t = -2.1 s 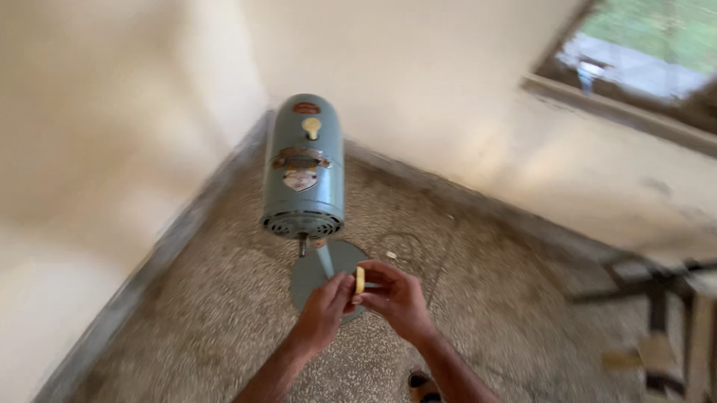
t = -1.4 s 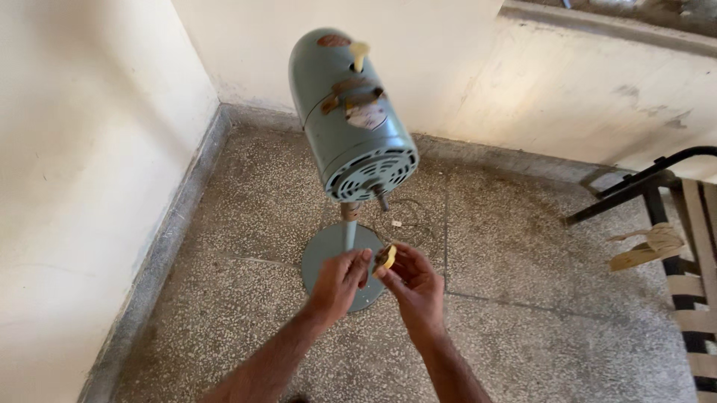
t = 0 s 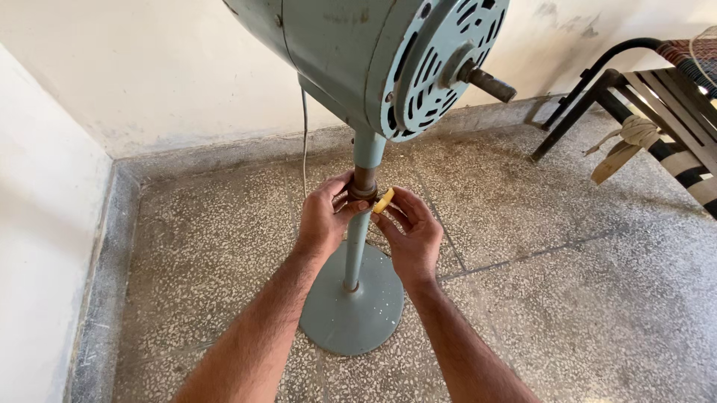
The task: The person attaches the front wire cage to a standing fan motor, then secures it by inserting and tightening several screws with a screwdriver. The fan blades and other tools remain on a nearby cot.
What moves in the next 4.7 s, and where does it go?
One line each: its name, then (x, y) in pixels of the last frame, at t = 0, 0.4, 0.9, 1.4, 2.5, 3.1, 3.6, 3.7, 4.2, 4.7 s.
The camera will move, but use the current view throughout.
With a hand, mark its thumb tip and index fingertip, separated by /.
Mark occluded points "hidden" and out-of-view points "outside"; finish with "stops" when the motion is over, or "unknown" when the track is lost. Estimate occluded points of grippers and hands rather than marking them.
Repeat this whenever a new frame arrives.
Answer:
right hand: (377, 218)/(394, 190) (376, 216)/(393, 189) (381, 210)/(391, 187) (377, 216)/(394, 184) (383, 210)/(408, 181) (389, 207)/(417, 182) (381, 205)/(414, 174) (367, 228)/(400, 182) (387, 197)/(379, 216) (373, 221)/(399, 199)

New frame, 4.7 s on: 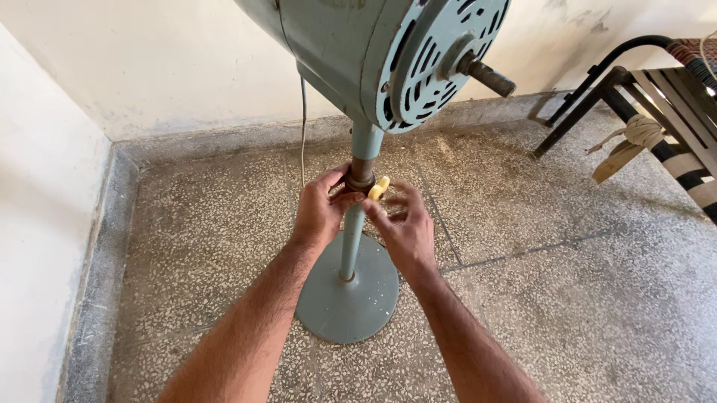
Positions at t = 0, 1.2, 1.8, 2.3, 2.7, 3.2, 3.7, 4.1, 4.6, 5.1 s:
yellow clamp knob: (379, 189) (379, 196) (381, 203) (384, 202) (380, 201) (407, 184) (407, 184) (407, 184) hidden hidden
left hand: (362, 195)/(360, 166) (329, 244)/(309, 197) (328, 246)/(308, 203) (331, 244)/(309, 203) (327, 242)/(307, 201) (316, 245)/(268, 164) unknown
right hand: (373, 211)/(400, 190) (384, 195)/(384, 197) (384, 203)/(377, 211) (366, 215)/(395, 190) (366, 210)/(381, 207) (419, 248)/(479, 176) unknown

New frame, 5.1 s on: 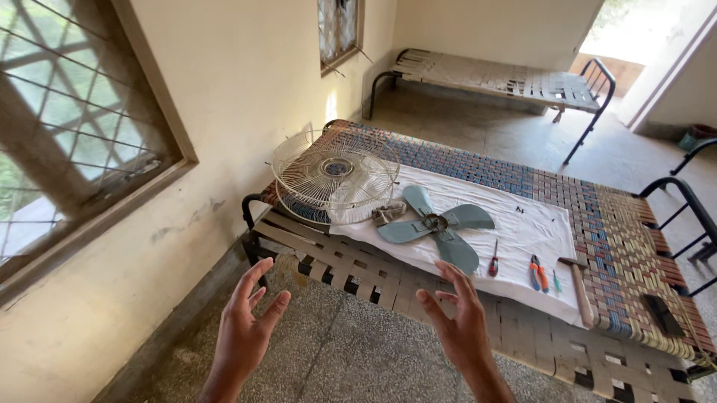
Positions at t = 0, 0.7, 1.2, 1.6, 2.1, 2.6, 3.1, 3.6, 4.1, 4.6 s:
white wire fan cage with clips: (336, 170) (336, 170) (336, 170) (336, 170) (330, 180) (327, 175) (320, 158) (321, 146) (302, 157) (232, 217)
left hand: (287, 293)/(269, 261) (316, 170)/(305, 163) (304, 154)/(293, 150) (307, 170)/(298, 158) (315, 183)/(308, 172) (311, 174)/(307, 174) (302, 155)/(299, 159) (301, 149)/(296, 149) (283, 168)/(281, 169) (215, 247)/(213, 248)
right hand: (422, 293)/(439, 261) (380, 165)/(388, 157) (364, 151)/(373, 146) (353, 165)/(362, 163) (346, 188)/(349, 186) (347, 172)/(345, 178) (342, 150)/(340, 156) (342, 140)/(341, 148) (321, 144)/(320, 150) (243, 191)/(243, 198)

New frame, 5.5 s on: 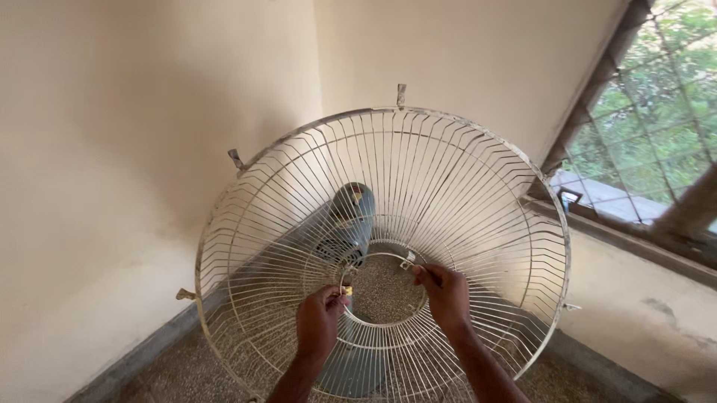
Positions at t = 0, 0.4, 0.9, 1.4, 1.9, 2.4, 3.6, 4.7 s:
white wire fan cage with clips: (383, 288) (375, 272) (366, 268) (352, 273) (350, 271) (357, 263) (349, 250) (350, 250)
left hand: (344, 297)/(345, 294) (337, 281)/(335, 282) (333, 274)/(329, 271) (325, 263)/(323, 259) (322, 271)/(319, 269) (331, 269)/(328, 273) (323, 255)/(324, 254) (323, 255)/(324, 252)
right hand: (418, 271)/(415, 279) (405, 252)/(407, 267) (404, 257)/(400, 261) (390, 271)/(388, 277) (387, 266)/(386, 269) (391, 258)/(391, 256) (386, 264)/(387, 261) (388, 265)/(389, 262)

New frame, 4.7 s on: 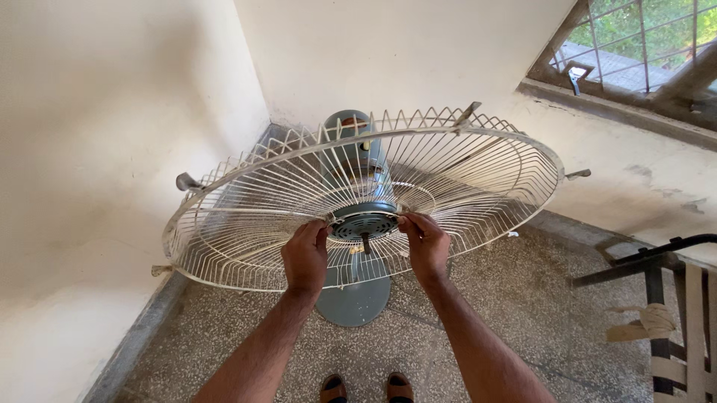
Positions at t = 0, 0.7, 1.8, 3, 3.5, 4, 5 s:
white wire fan cage with clips: (364, 221) (364, 221) (364, 220) (407, 307) stops
left hand: (325, 228)/(326, 224) (328, 227)/(327, 223) (330, 230)/(321, 225) (527, 399)/(474, 323) outside outside outside
right hand: (403, 220)/(403, 215) (403, 222)/(401, 215) (404, 225)/(406, 216) outside/(683, 369) outside outside outside

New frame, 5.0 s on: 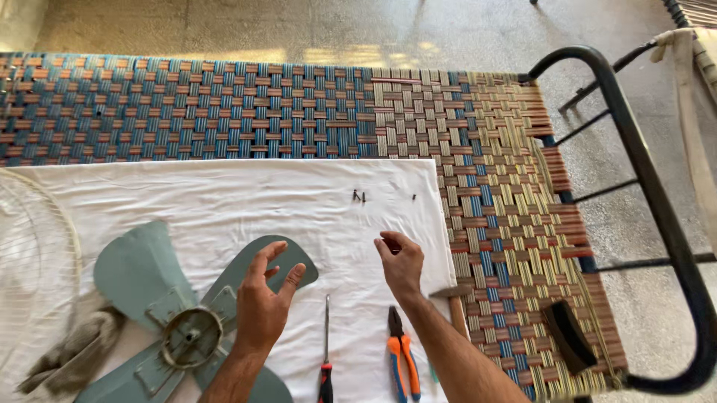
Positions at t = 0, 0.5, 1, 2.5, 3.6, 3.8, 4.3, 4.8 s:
small dark screw: (363, 198) (368, 195) (347, 196) hidden hidden hidden hidden hidden
left hand: (303, 266)/(283, 244) (314, 234)/(300, 221) (306, 242)/(296, 229) unknown
right hand: (377, 241)/(382, 234) (369, 202)/(375, 198) (352, 201)/(354, 197) unknown

